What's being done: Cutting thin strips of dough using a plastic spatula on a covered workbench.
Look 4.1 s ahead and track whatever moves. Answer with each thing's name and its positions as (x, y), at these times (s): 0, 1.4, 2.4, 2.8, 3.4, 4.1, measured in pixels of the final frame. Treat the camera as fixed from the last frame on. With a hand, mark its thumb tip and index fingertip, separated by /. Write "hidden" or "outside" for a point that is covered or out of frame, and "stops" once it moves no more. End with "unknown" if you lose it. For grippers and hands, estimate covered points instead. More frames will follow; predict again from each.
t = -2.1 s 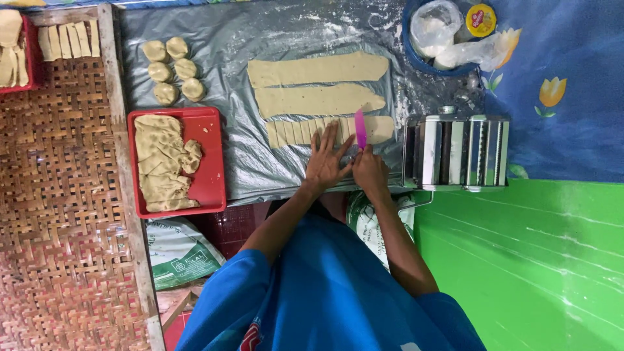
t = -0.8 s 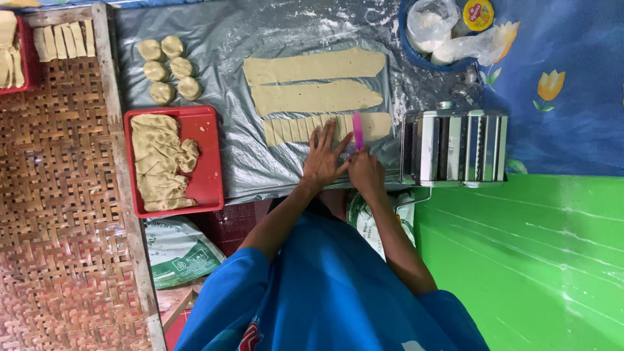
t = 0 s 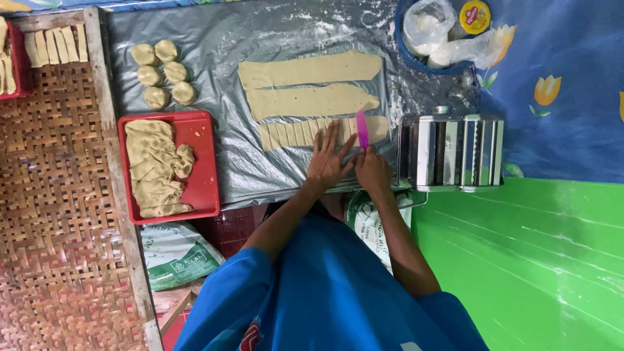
pink plastic spatula: (363, 137) (368, 137) (368, 144) (369, 151) (375, 134) (373, 134)
right hand: (363, 149)/(367, 152) (367, 150)/(368, 157) (368, 160)/(371, 161) (369, 165)/(373, 166) (372, 147)/(373, 156) (368, 147)/(372, 153)

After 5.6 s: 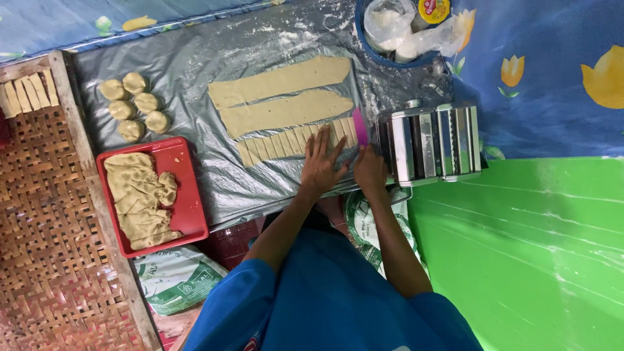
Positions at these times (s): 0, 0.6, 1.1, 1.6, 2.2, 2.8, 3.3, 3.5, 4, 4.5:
pink plastic spatula: (362, 135) (362, 133) (364, 132) (361, 133) (363, 130) (375, 184) (374, 194) (364, 188) (337, 171) (304, 160)
small rounded dough scrap: hidden hidden hidden hidden hidden (363, 124) (362, 120) (346, 117) (220, 166) hidden
left hand: (349, 164)/(348, 138) (349, 165)/(347, 137) (350, 163)/(347, 138) (349, 163)/(347, 138) (350, 166)/(348, 140) (363, 137)/(361, 122) (367, 128)/(363, 124) (346, 119)/(346, 116) (211, 165)/(212, 161) (186, 182)/(188, 182)
right hand: (360, 147)/(362, 155) (361, 146)/(362, 154) (365, 145)/(366, 153) (361, 146)/(363, 152) (360, 148)/(362, 150) (363, 205)/(364, 199) (365, 212)/(368, 202) (360, 199)/(357, 204) (337, 184)/(336, 188) (306, 173)/(309, 178)

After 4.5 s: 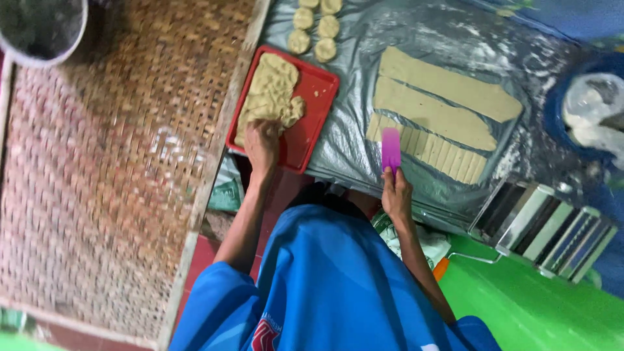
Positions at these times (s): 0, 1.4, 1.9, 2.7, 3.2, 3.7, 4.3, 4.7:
pink plastic spatula: (391, 156) (366, 103) (368, 102) (369, 129) (370, 131) (367, 133) (377, 117) (381, 116)
left hand: (278, 125)/(279, 125) (355, 111)/(358, 93) (359, 112)/(361, 100) (358, 103)/(357, 97) (361, 98)/(360, 93) (353, 92)/(352, 89) (282, 136)/(279, 132) (280, 142)/(278, 143)
right hand: (388, 169)/(385, 174) (364, 117)/(365, 122) (362, 126)/(363, 128) (366, 144)/(366, 153) (366, 145)/(369, 153) (365, 145)/(365, 154) (373, 130)/(370, 139) (374, 130)/(373, 140)

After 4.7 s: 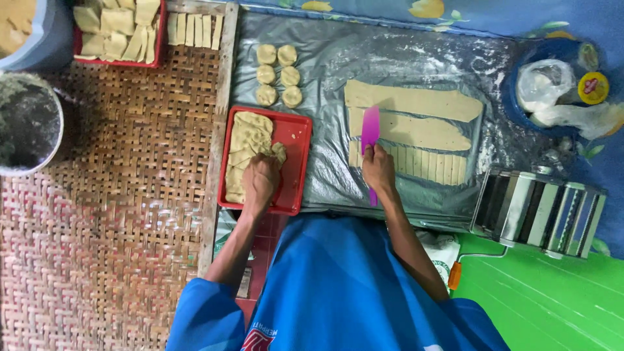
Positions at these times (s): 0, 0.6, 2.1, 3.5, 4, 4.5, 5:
pink plastic spatula: (371, 135) (360, 129) (359, 144) (369, 130) (368, 132) (366, 136) (365, 158)
small dough sliver: hidden (352, 124) (351, 123) (294, 170) hidden hidden hidden
left hand: (277, 164)/(275, 165) (319, 144)/(323, 140) (353, 116)/(352, 115) (300, 163)/(302, 153) (354, 141)/(361, 128) (359, 136)/(363, 122) (360, 137)/(365, 123)
right hand: (365, 148)/(365, 157) (357, 143)/(359, 151) (349, 166)/(357, 167) (363, 145)/(364, 153) (363, 147)/(366, 153) (357, 151)/(365, 154) (357, 176)/(361, 182)

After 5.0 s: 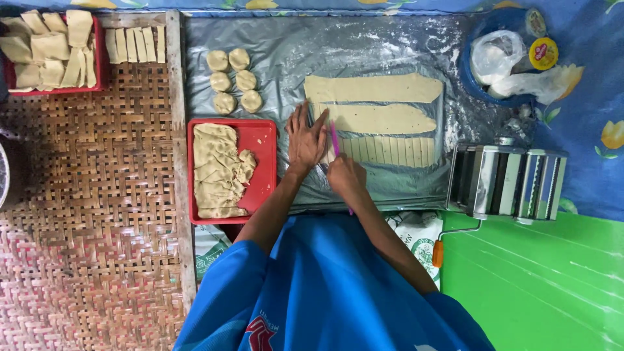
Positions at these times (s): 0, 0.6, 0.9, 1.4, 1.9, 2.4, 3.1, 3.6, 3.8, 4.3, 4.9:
pink plastic spatula: (335, 146) (337, 119) (341, 123) (340, 120) (339, 121) (339, 137) (343, 118) (347, 122) (346, 122) (346, 124) (351, 147)
left hand: (325, 126)/(327, 111) (325, 128)/(326, 110) (333, 133)/(331, 115) (334, 134)/(332, 116) (333, 133)/(332, 115) (332, 131)/(331, 114) (334, 135)/(336, 118) (341, 145)/(341, 120) stops
right hand: (330, 166)/(335, 171) (331, 137)/(336, 143) (340, 136)/(344, 144) (339, 133)/(342, 140) (335, 138)/(342, 141) (334, 151)/(340, 153) (340, 135)/(342, 140) (344, 136)/(349, 142) (346, 135)/(350, 141) (336, 143)/(347, 144) (344, 164)/(348, 170)

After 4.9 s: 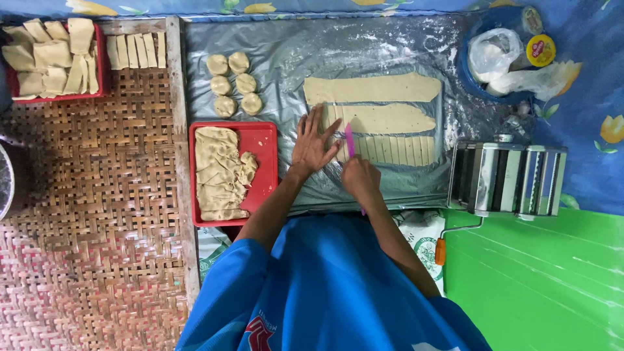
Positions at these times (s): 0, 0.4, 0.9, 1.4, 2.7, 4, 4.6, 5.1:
pink plastic spatula: (351, 147) (347, 123) (352, 123) (351, 123) (359, 121) (358, 129) (367, 155) (365, 121)
left hand: (342, 143)/(341, 122) (340, 147)/(342, 122) (342, 145)/(344, 124) (343, 146)/(344, 125) (343, 145)/(343, 121) (353, 139)/(356, 116) stops
right hand: (345, 164)/(349, 170) (335, 143)/(344, 147) (352, 137)/(355, 142) (348, 139)/(354, 143) (354, 137)/(361, 143) (352, 145)/(359, 150) (363, 170)/(366, 179) (359, 139)/(364, 144)

